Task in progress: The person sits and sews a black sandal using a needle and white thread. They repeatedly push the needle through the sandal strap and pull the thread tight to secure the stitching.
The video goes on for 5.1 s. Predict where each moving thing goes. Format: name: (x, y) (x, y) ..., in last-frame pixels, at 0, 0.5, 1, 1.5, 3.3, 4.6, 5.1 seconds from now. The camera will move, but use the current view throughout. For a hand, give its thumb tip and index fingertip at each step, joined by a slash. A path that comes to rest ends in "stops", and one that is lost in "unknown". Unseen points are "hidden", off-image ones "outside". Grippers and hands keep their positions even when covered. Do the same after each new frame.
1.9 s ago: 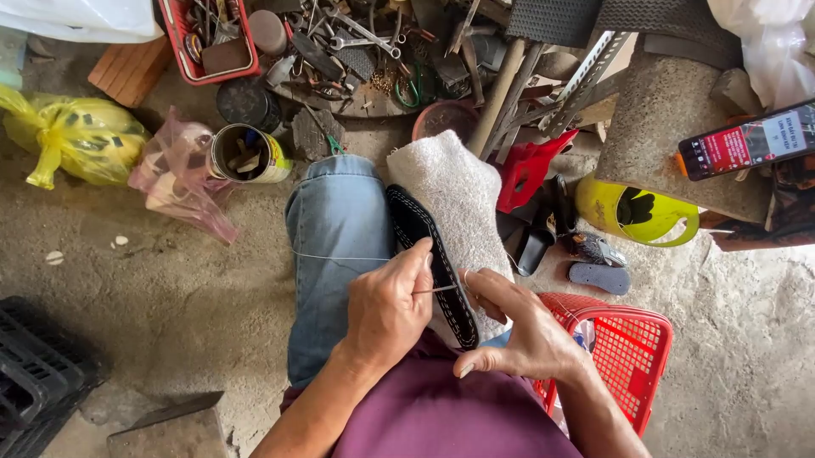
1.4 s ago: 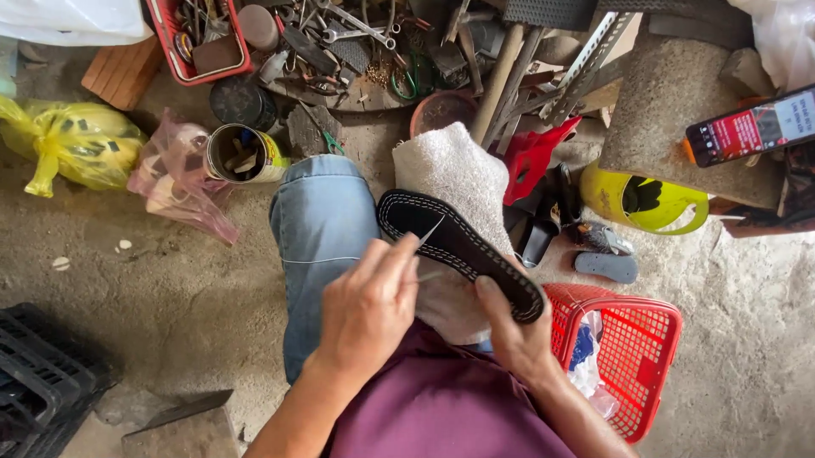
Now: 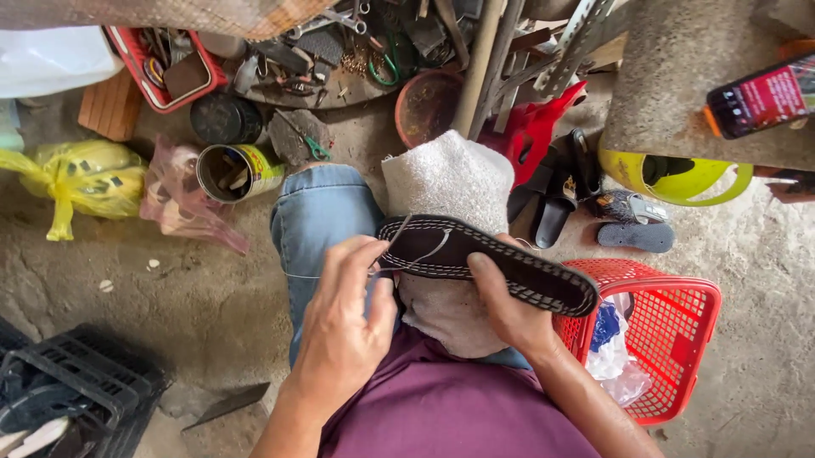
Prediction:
black sandal sole with white stitching: (486, 262) (445, 325) (398, 358) (359, 394) (353, 314) (431, 287) (444, 276)
metal sewing awl needle: (397, 233) (372, 335) (287, 390) (270, 406) hidden (278, 320) (382, 268)
white thread: (414, 257) (340, 332) (222, 386) (208, 388) hidden (275, 262) (282, 245)
left hand: (382, 283)/(384, 243) (347, 388)/(347, 357) (272, 436)/(264, 410) (261, 439)/(247, 417) unknown
right hand: (474, 253)/(489, 276) (442, 327)/(445, 362) (392, 359)/(401, 400) (342, 397)/(366, 427) (341, 306)/(345, 298) (430, 300)/(440, 280) (447, 282)/(446, 315)

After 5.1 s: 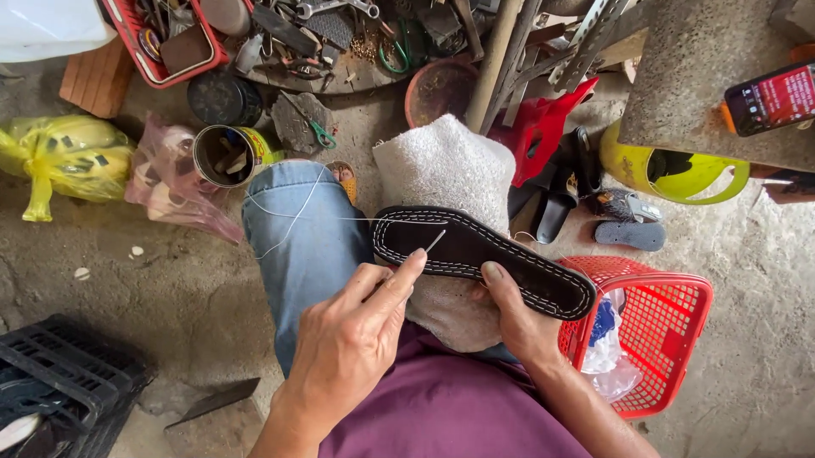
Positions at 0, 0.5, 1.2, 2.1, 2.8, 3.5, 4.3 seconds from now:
black sandal sole with white stitching: (484, 257) (483, 259) (482, 262) (429, 283) (405, 309) (385, 317) (434, 302)
metal sewing awl needle: (434, 242) (445, 233) (444, 236) (409, 233) (389, 246) (349, 269) (374, 289)
white thread: (318, 218) (318, 218) (318, 218) (342, 210) (333, 210) (333, 227) (332, 244)
left hand: (399, 294)/(422, 252) (411, 283)/(433, 240) (410, 287)/(433, 242) (373, 265)/(403, 234) (384, 255)/(382, 249) (373, 285)/(311, 300) (411, 315)/(354, 305)
right hand: (487, 262)/(484, 298) (488, 264)/(483, 292) (485, 273)/(493, 246) (427, 298)/(438, 267) (425, 256)/(426, 237) (422, 275)/(412, 238) (462, 343)/(450, 282)

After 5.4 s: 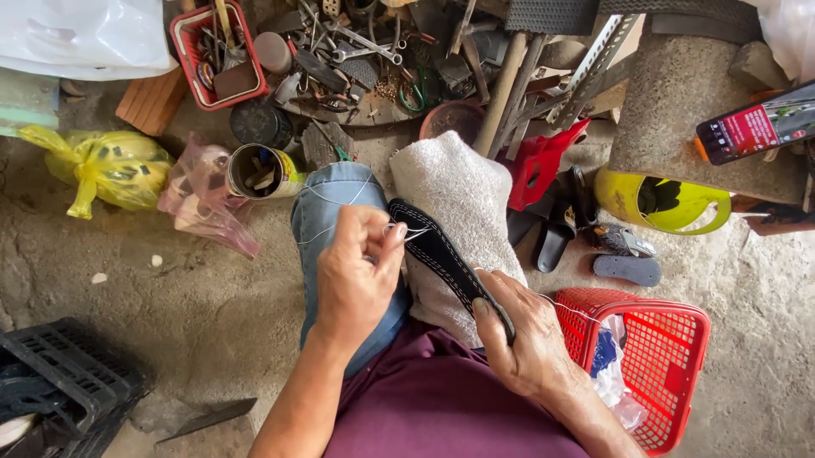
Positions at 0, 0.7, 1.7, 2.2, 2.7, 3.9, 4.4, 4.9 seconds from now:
black sandal sole with white stitching: (452, 267) (434, 274) (459, 257) (466, 253) (456, 256) (431, 269) (449, 262) (458, 258)
metal sewing awl needle: (390, 229) (382, 281) (424, 245) (314, 319) hidden (438, 308) (452, 302) (453, 299)
white thread: (369, 219) (382, 243) (392, 222) (384, 257) (347, 251) (343, 268) stops
left hand: (400, 233)/(390, 240) (383, 300)/(384, 297) (414, 269)/(419, 261) (326, 333)/(318, 346) (187, 306)/(161, 294) (425, 275)/(423, 248) (429, 274)/(433, 240) (433, 274)/(432, 237)
right hand: (483, 304)/(468, 273) (454, 318)/(446, 275) (489, 298)/(477, 268) (502, 291)/(493, 262) (488, 295)/(478, 277) (453, 388)/(459, 269) (467, 336)/(481, 255) (483, 287)/(488, 299)

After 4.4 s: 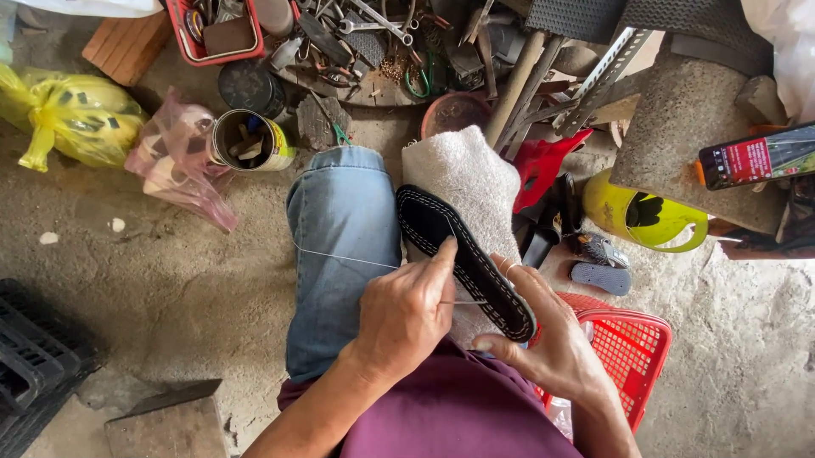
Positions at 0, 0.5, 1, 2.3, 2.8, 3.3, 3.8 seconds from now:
black sandal sole with white stitching: (466, 261) (473, 257) (489, 244) (491, 246) (466, 265) (468, 263) (433, 281)
metal sewing awl needle: (466, 303) (468, 299) (459, 227) (469, 220) (442, 221) (451, 222) (449, 225)
white thread: (354, 261) (356, 256) (354, 246) (354, 246) (555, 283) (558, 281) (455, 238)
left hand: (444, 271)/(453, 238) (448, 272)/(452, 234) (423, 273)/(449, 238) (434, 262)/(459, 228) (402, 251)/(435, 220) (415, 241)/(448, 219) (420, 233)/(423, 224)
right hand: (480, 339)/(496, 257) (497, 290)/(500, 302) (525, 268)/(511, 249) (523, 272)/(511, 272) (470, 295)/(475, 242) (463, 305)/(482, 243) (471, 246)/(480, 224)

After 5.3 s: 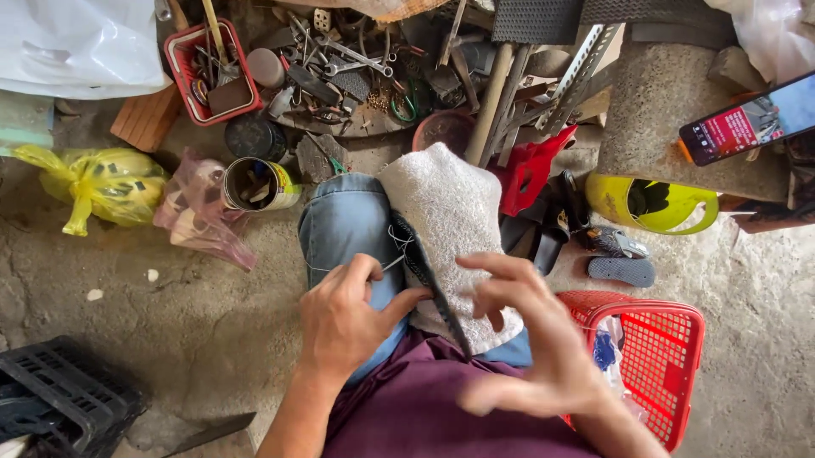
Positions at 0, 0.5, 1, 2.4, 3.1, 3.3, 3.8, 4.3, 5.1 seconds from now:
black sandal sole with white stitching: (430, 280) (436, 278) (438, 284) (439, 282) (434, 286) (443, 281) (452, 270) (473, 257) (475, 258)
metal sewing awl needle: (392, 263) (413, 267) (389, 271) (415, 260) (436, 312) (448, 309) (455, 306) (448, 246) (450, 241)
white thread: (397, 247) (413, 260) (411, 251) (352, 275) (337, 278) (339, 277) (339, 281) (360, 267) (360, 267)
left hand: (427, 297)/(373, 287) (398, 269)/(404, 261) (391, 272)/(368, 290) (407, 275)/(407, 275) (421, 283)/(418, 261) (425, 280)/(425, 259) (429, 281)/(433, 252) (412, 290)/(434, 251) (419, 285)/(440, 247)
right hand: (480, 382)/(471, 298) (452, 318)/(446, 268) (449, 319)/(450, 272) (456, 331)/(459, 285) (470, 395)/(457, 274) (464, 354)/(466, 272) (489, 304)/(488, 316) (523, 272)/(503, 279) (520, 286)/(507, 264)

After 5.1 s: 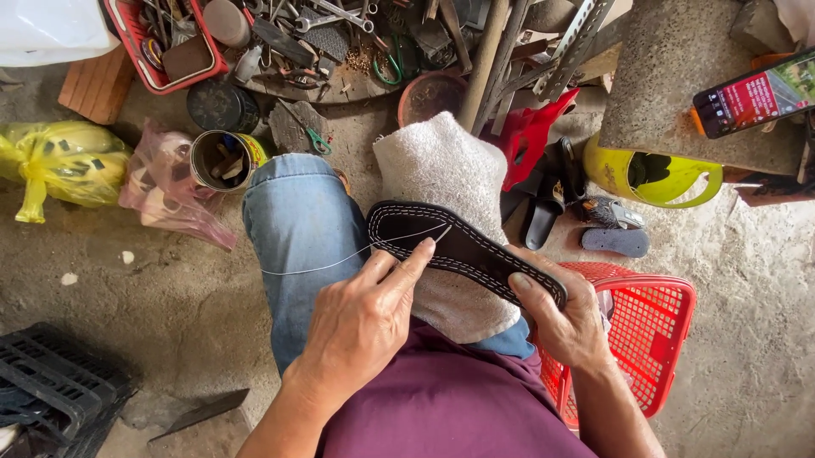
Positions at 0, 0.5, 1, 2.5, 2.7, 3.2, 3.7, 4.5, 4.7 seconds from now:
black sandal sole with white stitching: (469, 248) (430, 271) (432, 267) (412, 290) (412, 287) (402, 293) (398, 292) (445, 263) (443, 268)
metal sewing awl needle: (442, 234) (407, 241) (421, 232) (404, 243) (403, 243) (373, 256) (355, 275) (395, 245) (406, 238)
white thread: (344, 260) (532, 295) (545, 296) (414, 238) (413, 239) (402, 242) (372, 258) (377, 234) (389, 230)
left hand: (407, 283)/(431, 241) (366, 276)/(401, 241) (382, 265)/(418, 234) (391, 252)/(391, 244) (391, 248)/(392, 240) (382, 271)/(342, 270) (388, 306)/(330, 299) (385, 283)/(362, 289) (410, 255)/(405, 247)
right hand: (518, 279)/(503, 253) (454, 319)/(444, 257) (457, 318)/(443, 258) (441, 251)/(427, 236) (428, 255)/(421, 236) (437, 255)/(426, 213) (473, 346)/(459, 343) (470, 288)/(456, 254) (462, 297)/(455, 261)

